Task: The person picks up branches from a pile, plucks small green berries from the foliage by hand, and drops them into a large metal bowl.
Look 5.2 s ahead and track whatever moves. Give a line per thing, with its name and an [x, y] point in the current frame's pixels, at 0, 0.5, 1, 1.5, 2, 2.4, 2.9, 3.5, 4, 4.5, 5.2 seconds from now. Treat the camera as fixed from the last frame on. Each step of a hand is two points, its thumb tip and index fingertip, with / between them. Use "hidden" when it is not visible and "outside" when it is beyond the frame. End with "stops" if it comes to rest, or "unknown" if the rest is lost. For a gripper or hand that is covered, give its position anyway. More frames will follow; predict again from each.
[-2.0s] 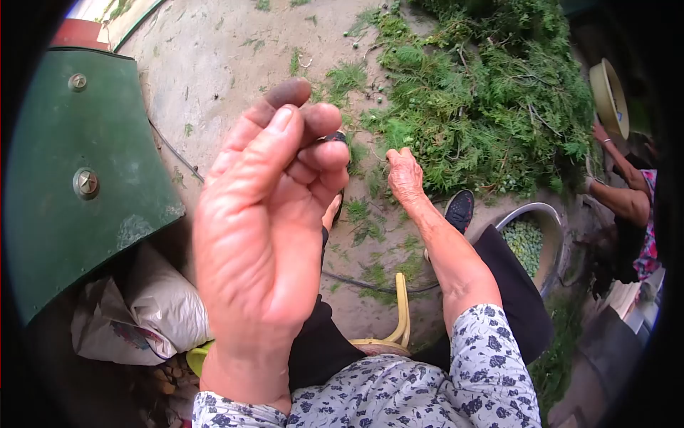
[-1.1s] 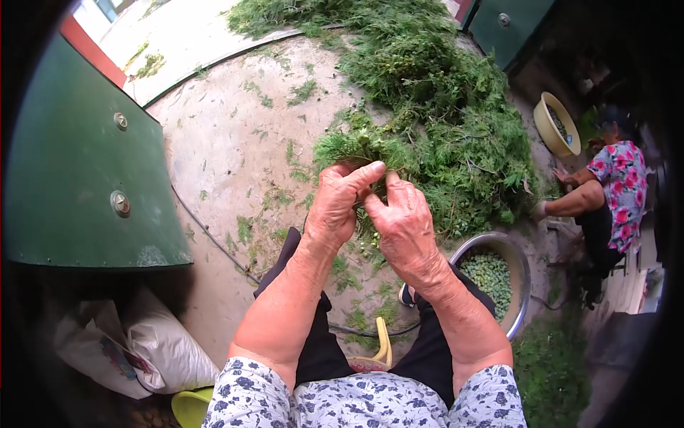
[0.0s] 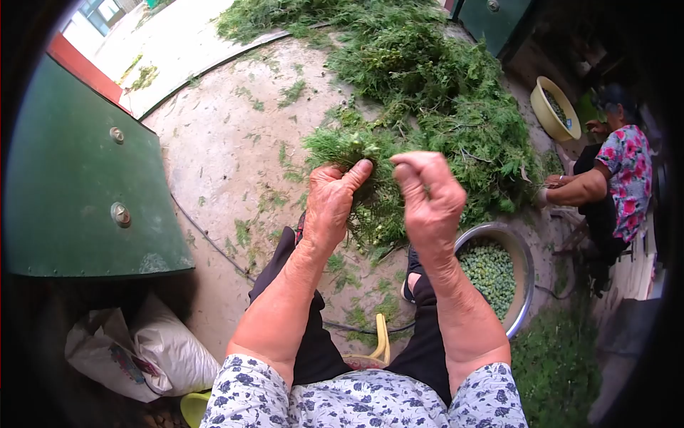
green cypress sprig with berries: [361, 177] [377, 185] [392, 198] [391, 209] [398, 209] [401, 199] [398, 197] [397, 195] [373, 179] [380, 166] [389, 184]
left hand: [366, 158]/[371, 169] [387, 172]/[391, 186] [393, 181]/[402, 185] [403, 183]/[404, 189] [411, 184]/[412, 180] [408, 181]/[412, 178] [409, 184]/[411, 185] [404, 176]/[407, 174] [336, 140]/[342, 147] [361, 146]/[364, 149] [410, 185]/[411, 176]
right hand: [398, 166]/[402, 159] [396, 161]/[403, 160] [429, 145]/[411, 145] [400, 167]/[397, 163] [424, 157]/[399, 167] [451, 151]/[434, 148] [419, 158]/[409, 170] [418, 157]/[402, 168] [435, 156]/[431, 154] [425, 162]/[418, 150] [413, 167]/[413, 156]

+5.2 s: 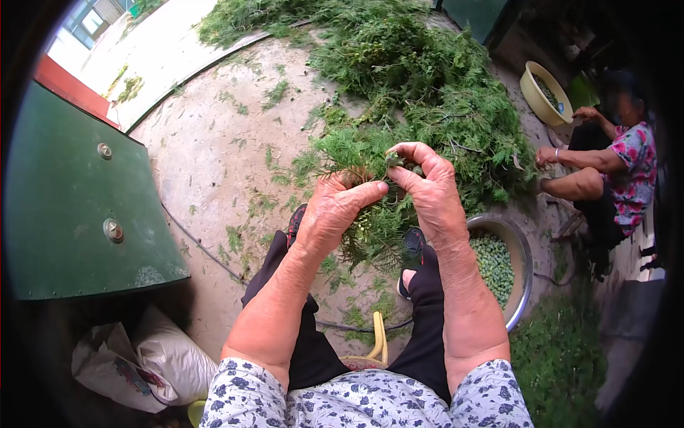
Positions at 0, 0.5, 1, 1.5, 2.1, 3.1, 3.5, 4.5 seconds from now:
green cypress sprig with berries: [366, 187] [372, 195] [354, 188] [364, 191] [388, 235] [359, 245] [395, 249] [445, 325]
left hand: [387, 187]/[389, 177] [382, 192]/[382, 188] [370, 184]/[366, 184] [386, 194]/[382, 192] [408, 245]/[404, 239] [343, 222]/[353, 222] [397, 227]/[398, 224] [438, 351]/[439, 332]
right hand: [390, 167]/[390, 156] [411, 163]/[409, 150] [413, 157]/[404, 142] [400, 164]/[407, 157] [496, 189]/[502, 190] [537, 316]/[540, 309] [541, 312]/[546, 301] [451, 345]/[458, 333]

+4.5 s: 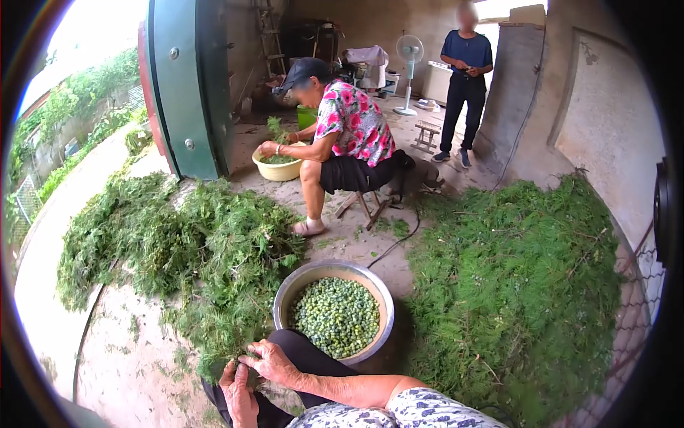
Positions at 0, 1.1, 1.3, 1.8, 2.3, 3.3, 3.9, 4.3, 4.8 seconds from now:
green cypress sprig with berries: [227, 353] outside [101, 342] hidden hidden hidden hidden hidden hidden
green cypress sprig with long stem: hidden hidden hidden hidden hidden hidden [221, 321] [220, 318] [198, 317]
left hand: [239, 367]/[235, 359] outside [114, 375]/[109, 371] [215, 389]/[216, 388] [233, 371]/[231, 370] [250, 360]/[246, 357] [206, 311]/[204, 315] [210, 307]/[209, 310] [188, 310]/[190, 309]
right hand: [243, 359]/[250, 352] [255, 343]/[251, 337] [253, 341]/[249, 335] [267, 327]/[264, 324] [272, 321]/[269, 319] [270, 318]/[271, 317] [270, 313]/[267, 313] [272, 314]/[273, 313] [252, 328]/[248, 324]

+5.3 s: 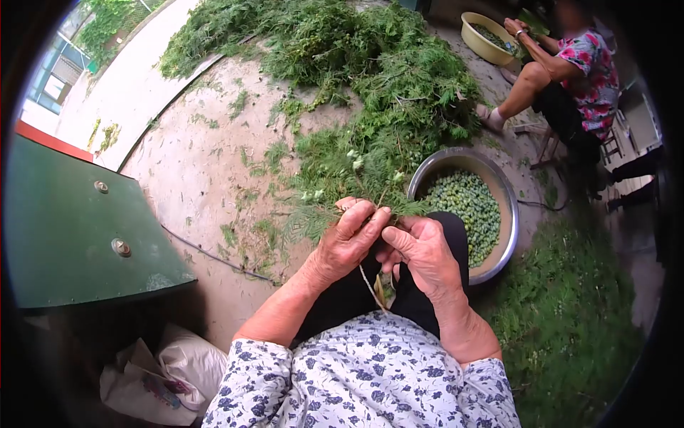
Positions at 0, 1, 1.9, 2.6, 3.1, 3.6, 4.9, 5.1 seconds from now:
green cypress sprig with long stem: [351, 198] [355, 219] [370, 246] [371, 257] [366, 256] [367, 258] [385, 259] [389, 259]
left hand: [375, 233]/[386, 209] [349, 276]/[352, 256] [388, 255]/[388, 243] [396, 262]/[395, 248] [385, 265]/[388, 251] [393, 264]/[394, 252] [408, 271]/[406, 256] [408, 269]/[406, 257]
right hand: [394, 224]/[381, 229] [381, 268]/[386, 246] [431, 254]/[433, 238] [416, 259]/[421, 244] [437, 243]/[432, 244] [413, 257]/[404, 252] [467, 238]/[469, 229] [502, 235]/[511, 223]

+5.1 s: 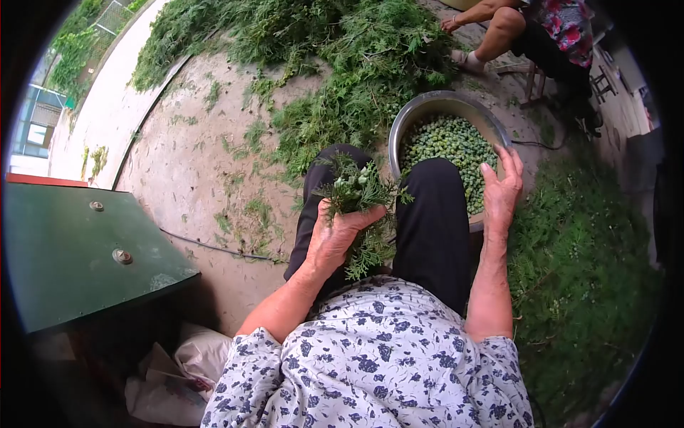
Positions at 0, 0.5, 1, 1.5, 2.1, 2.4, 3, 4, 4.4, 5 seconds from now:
green cypress sprig with long stem: [361, 203] [349, 203] [346, 205] [349, 208] [357, 210] [355, 210] [366, 219] [368, 221] [364, 223] [369, 227]
left hand: [380, 208]/[378, 196] [363, 205]/[363, 193] [365, 210]/[363, 192] [366, 227]/[371, 209] [374, 210]/[377, 200] [376, 212]/[379, 200] [365, 207]/[367, 201] [363, 211]/[368, 205] [351, 210]/[357, 204] [360, 219]/[365, 213]
right hand: [489, 161]/[496, 147] [392, 217]/[389, 206] [392, 195]/[390, 183] [375, 212]/[374, 195] [443, 173]/[448, 149] [377, 198]/[378, 180] [423, 162]/[417, 163] [394, 191]/[388, 188] [418, 185]/[415, 176] [388, 202]/[391, 195]

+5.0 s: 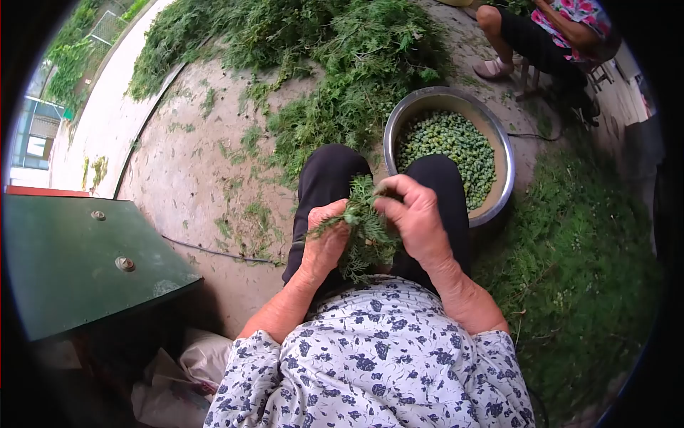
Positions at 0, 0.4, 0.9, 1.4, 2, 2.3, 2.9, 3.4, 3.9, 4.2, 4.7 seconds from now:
green cypress sprig with long stem: [361, 225] [355, 224] [355, 227] [361, 222] [374, 210] [381, 212] [371, 216] [383, 233] [379, 222] [378, 222] [384, 230]
left hand: [352, 217]/[356, 211] [352, 218]/[351, 205] [346, 226]/[351, 207] [355, 230]/[361, 207] [360, 204]/[363, 194] [371, 208]/[373, 197] [379, 213]/[372, 207] [378, 220]/[378, 213] [371, 216]/[367, 219] [372, 212]/[370, 215] [377, 213]/[381, 220]
right hand: [378, 199]/[380, 192] [386, 203]/[382, 197] [383, 195]/[366, 191] [380, 204]/[380, 188] [508, 155]/[515, 135] [463, 162]/[461, 150] [382, 207]/[385, 189] [392, 200]/[387, 199] [431, 183]/[423, 174] [379, 213]/[385, 199] [392, 205]/[387, 196]

